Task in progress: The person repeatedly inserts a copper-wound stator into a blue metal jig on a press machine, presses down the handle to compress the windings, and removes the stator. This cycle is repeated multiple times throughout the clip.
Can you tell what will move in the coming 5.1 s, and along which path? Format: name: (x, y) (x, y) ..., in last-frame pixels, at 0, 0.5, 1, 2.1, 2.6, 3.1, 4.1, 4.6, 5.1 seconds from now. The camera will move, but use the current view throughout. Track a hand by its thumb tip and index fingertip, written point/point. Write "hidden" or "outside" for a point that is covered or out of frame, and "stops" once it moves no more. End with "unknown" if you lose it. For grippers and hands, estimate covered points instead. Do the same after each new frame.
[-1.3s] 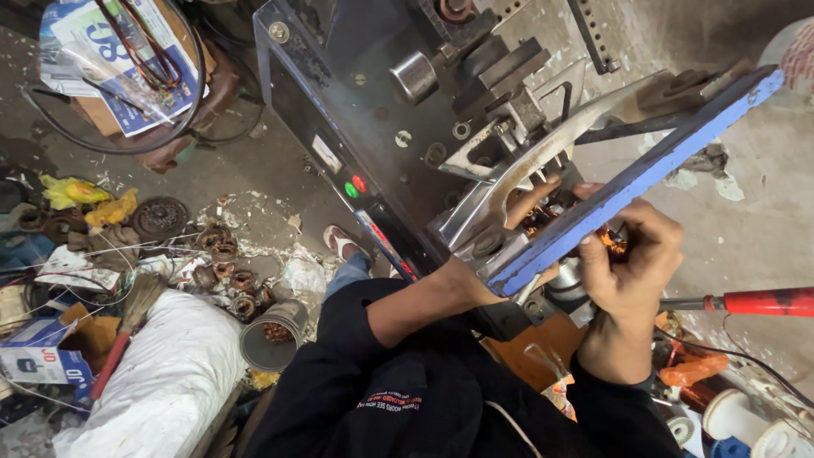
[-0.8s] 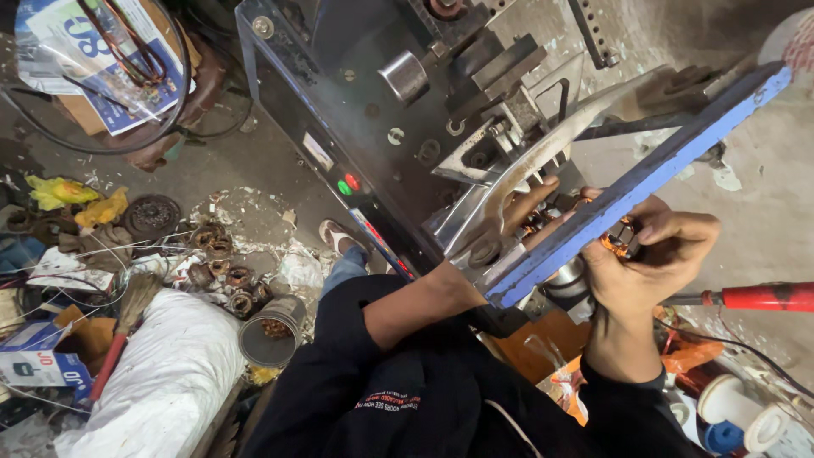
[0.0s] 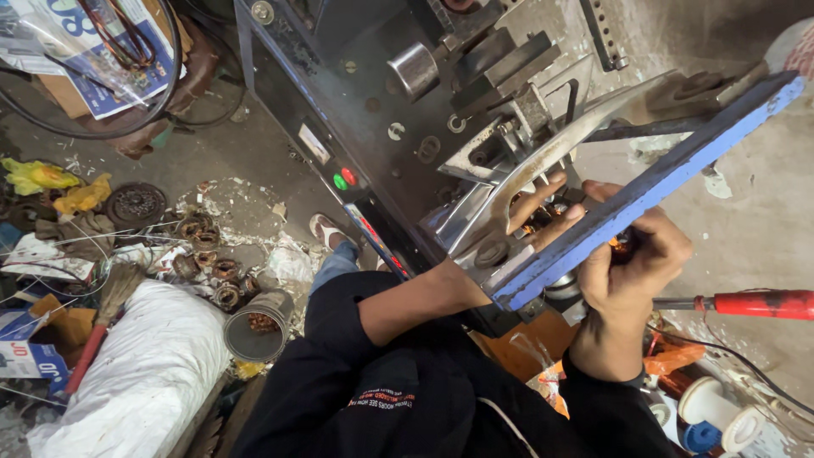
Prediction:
copper-wound stator with steel shaft: (584, 226) (586, 231) (578, 223) (602, 274) (613, 220) (626, 209) (625, 207) hidden hidden
left hand: (549, 260)/(578, 217) (549, 258)/(571, 213) (552, 260)/(571, 215) (599, 304)/(628, 229) (542, 187)/(578, 144) (540, 171)/(571, 139) (542, 169)/(582, 138) (451, 236)/(447, 221) (378, 231)/(359, 199)
right hand: (592, 225)/(641, 217) (578, 233)/(649, 213) (581, 222)/(599, 230) (618, 269)/(637, 266) (606, 204)/(620, 184) (601, 183)/(619, 169) (612, 191)/(589, 163) unknown

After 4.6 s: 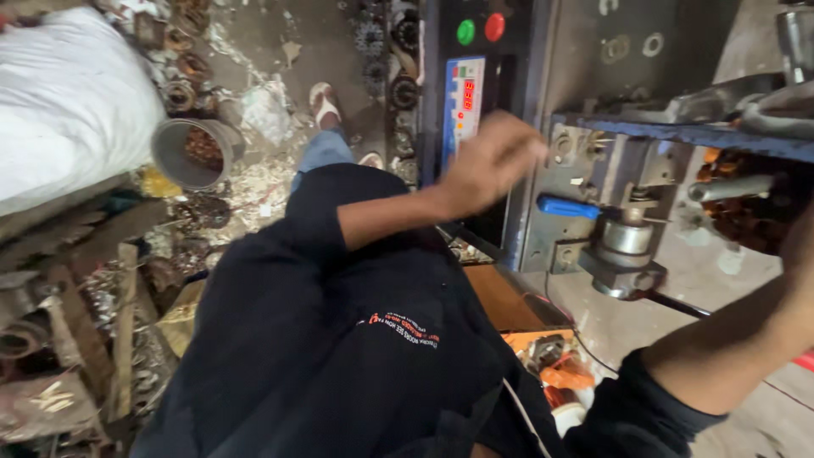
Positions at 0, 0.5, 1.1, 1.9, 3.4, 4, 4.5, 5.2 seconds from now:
copper-wound stator with steel shaft: hidden hidden (767, 190) (755, 178) (744, 186) (752, 184) stops
left hand: (533, 156)/(537, 141) (440, 118)/(450, 72) (712, 144)/(735, 123) (739, 116)/(761, 103) (677, 122)/(712, 100) (672, 128)/(724, 89) (670, 157)/(704, 136) (638, 254)/(683, 238)

